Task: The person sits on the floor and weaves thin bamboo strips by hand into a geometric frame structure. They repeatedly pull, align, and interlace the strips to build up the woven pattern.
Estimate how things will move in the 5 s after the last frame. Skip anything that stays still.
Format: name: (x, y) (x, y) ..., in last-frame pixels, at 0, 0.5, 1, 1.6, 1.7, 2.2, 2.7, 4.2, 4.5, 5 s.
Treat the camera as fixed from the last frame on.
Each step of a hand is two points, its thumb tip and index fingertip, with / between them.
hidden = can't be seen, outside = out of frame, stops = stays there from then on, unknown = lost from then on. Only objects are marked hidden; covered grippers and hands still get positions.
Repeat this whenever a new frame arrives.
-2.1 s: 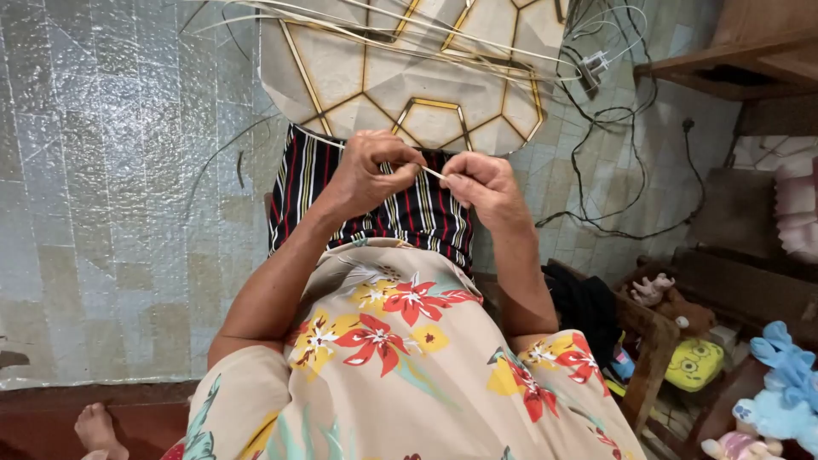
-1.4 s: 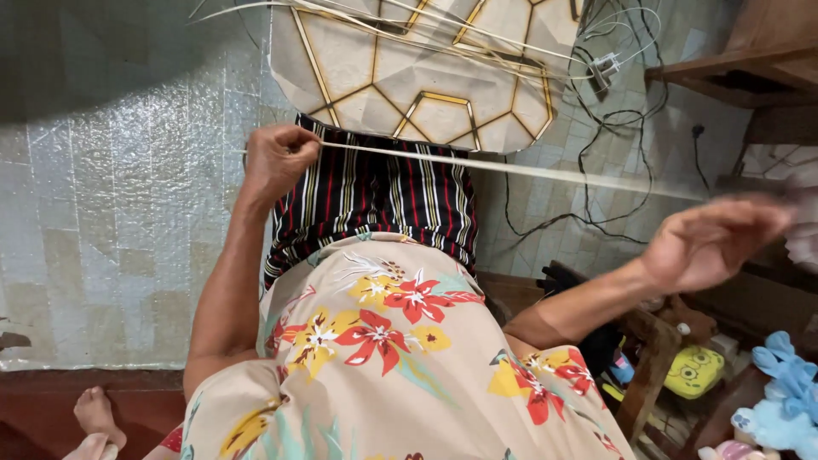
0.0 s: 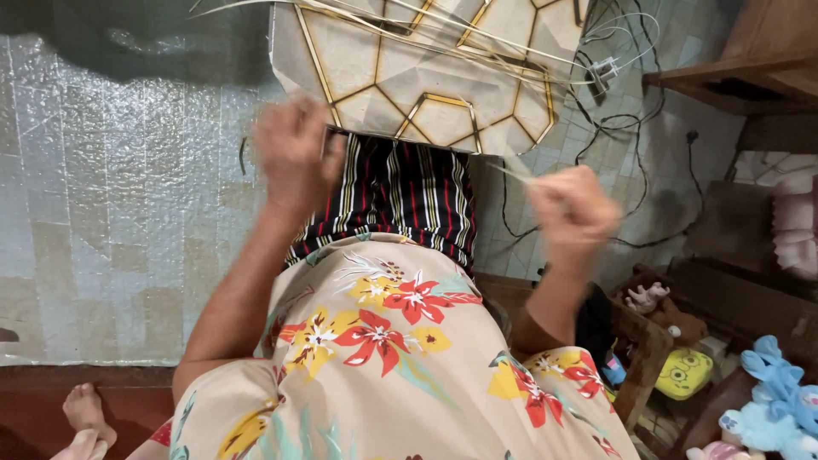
thin pale bamboo strip: (511, 174) (378, 141) (382, 142) (381, 147) (380, 144) (364, 133) (330, 137) (359, 95) (361, 101) (348, 122)
left hand: (337, 134)/(326, 112) (424, 181)/(415, 195) (421, 184)/(422, 186) (416, 180)/(415, 175) (418, 185)/(417, 183) (388, 164)/(385, 158) (312, 123)/(303, 118) (414, 170)/(411, 168) (396, 146)/(394, 140) (333, 101)/(325, 100)
right hand: (535, 186)/(530, 188) (421, 199)/(411, 207) (418, 193)/(416, 206) (419, 193)/(416, 203) (417, 190)/(412, 202) (407, 204)/(407, 216) (427, 241)/(434, 256) (417, 180)/(411, 192) (414, 193)/(410, 205) (429, 221)/(429, 233)

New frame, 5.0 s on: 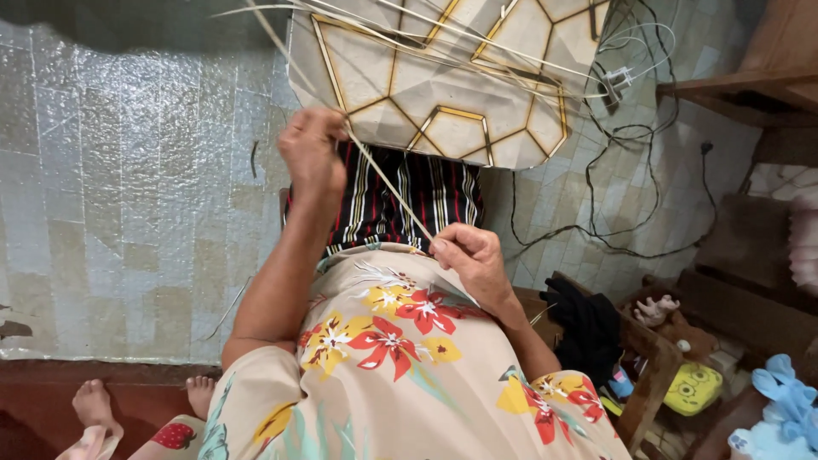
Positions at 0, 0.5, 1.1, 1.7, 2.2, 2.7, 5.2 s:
thin pale bamboo strip: (355, 141) (379, 113) (375, 112) (377, 113) (371, 114) (363, 113) (441, 164)
left hand: (341, 119)/(333, 118) (426, 193)/(423, 190) (419, 192)/(417, 188) (412, 178)/(411, 179) (418, 178)/(416, 176) (395, 165)/(392, 165) (400, 159)/(397, 154)
right hand: (434, 241)/(433, 253) (434, 214)/(429, 222) (429, 212)/(424, 221) (419, 207)/(416, 216) (427, 203)/(423, 214) (417, 216)/(414, 225) (445, 190)/(443, 188)

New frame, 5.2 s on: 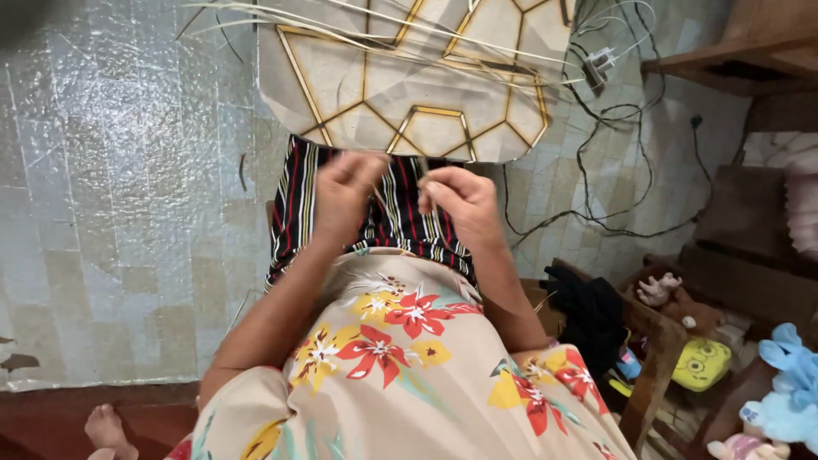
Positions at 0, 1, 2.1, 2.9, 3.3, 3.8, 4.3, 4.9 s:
thin pale bamboo strip: (422, 164) (267, 155) (335, 200) (418, 193) (460, 176) (370, 182) (352, 165) (382, 168)
left hand: (382, 162)/(378, 156) (341, 169)/(329, 177) (426, 204)/(427, 202) (329, 173)/(332, 175) (390, 226)/(386, 224) (326, 114)/(330, 124) (182, 27)/(183, 47) (150, 14)/(140, 24)
right hand: (429, 189)/(426, 187) (416, 194)/(411, 191) (434, 208)/(431, 207) (514, 219)/(511, 225) (497, 208)/(494, 209) (472, 264)/(474, 265) (525, 270)/(528, 275) (573, 281)/(579, 283)

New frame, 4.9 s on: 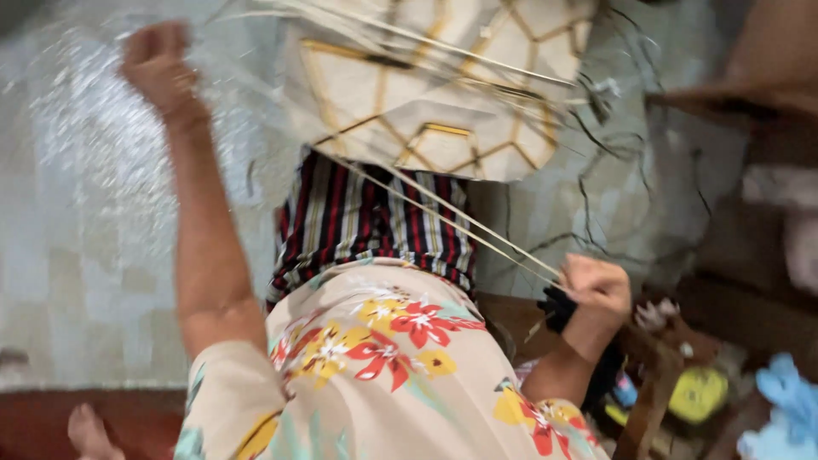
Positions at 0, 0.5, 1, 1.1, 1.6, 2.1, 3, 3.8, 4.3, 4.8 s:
thin pale bamboo strip: (390, 179) (463, 103) (429, 67) (436, 59) hidden hidden hidden hidden hidden hidden
thin pale bamboo strip: hidden hidden hidden hidden hidden hidden hidden (368, 121) (360, 149) (382, 150)
bunch of thin bamboo strips: (428, 51) (428, 51) (411, 42) (415, 35) (396, 32) (412, 58) stops
left hand: (176, 23)/(166, 31) outside/(145, 15) (447, 88)/(420, 22) (452, 87)/(435, 13) (450, 86)/(430, 21) (452, 76)/(439, 57) (385, 90)/(385, 79) (286, 23)/(306, 35) (239, 18)/(258, 38) (268, 50)/(203, 32)
right hand: (572, 298)/(578, 300) (585, 188)/(586, 175) (607, 99)/(616, 81) (591, 60)/(592, 41) outside outside outside (454, 207)/(452, 207) (514, 286)/(513, 288) (549, 287)/(549, 290)

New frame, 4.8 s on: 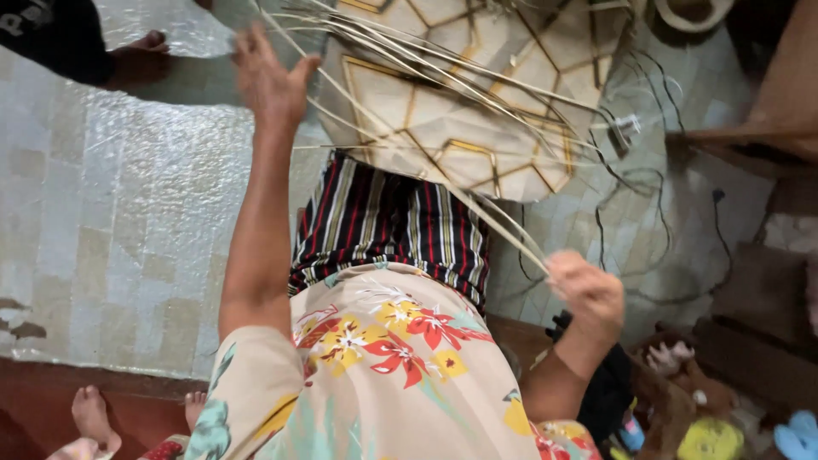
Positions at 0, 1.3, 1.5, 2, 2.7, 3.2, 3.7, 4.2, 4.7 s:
thin pale bamboo strip: (409, 151) (270, 171) (380, 169) (461, 180) (468, 168) (430, 210) (452, 238) (345, 177) hidden
right hand: (560, 294)/(559, 297) (444, 207)/(440, 204) (456, 217)/(452, 222) (508, 218)/(512, 201) (439, 221)/(437, 223) (502, 240)/(500, 249) (459, 232)/(457, 237) (529, 220)/(522, 223) (627, 179)/(639, 162)

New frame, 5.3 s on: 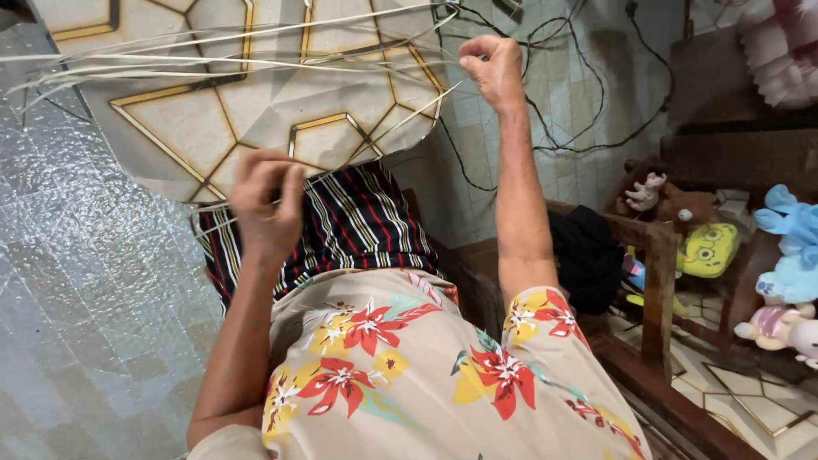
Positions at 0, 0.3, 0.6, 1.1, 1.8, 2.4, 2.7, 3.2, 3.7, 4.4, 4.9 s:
bunch of thin bamboo strips: (243, 64) (243, 64) (242, 71) (291, 141) (278, 138) (270, 136) (272, 136) (273, 186) (265, 214) (252, 214) (263, 83)
left hand: (296, 165)/(295, 172) (327, 161)/(324, 167) (339, 169)/(337, 175) (395, 205)/(389, 208) (393, 202)/(388, 205) (385, 196)/(379, 201) (388, 195)/(381, 196) (413, 197)/(405, 197) (384, 164)/(395, 162) (379, 164)/(335, 101) (80, 132)/(69, 121)
right hand: (460, 58)/(458, 50) (456, 66)/(455, 56) (453, 76)/(454, 76) (456, 121)/(455, 110) (451, 64)/(453, 60) (444, 63)/(443, 60) (412, 153)/(403, 133) (384, 195)/(370, 172) (418, 174)/(400, 152) (360, 149)/(366, 139) (430, 29)/(429, 36)

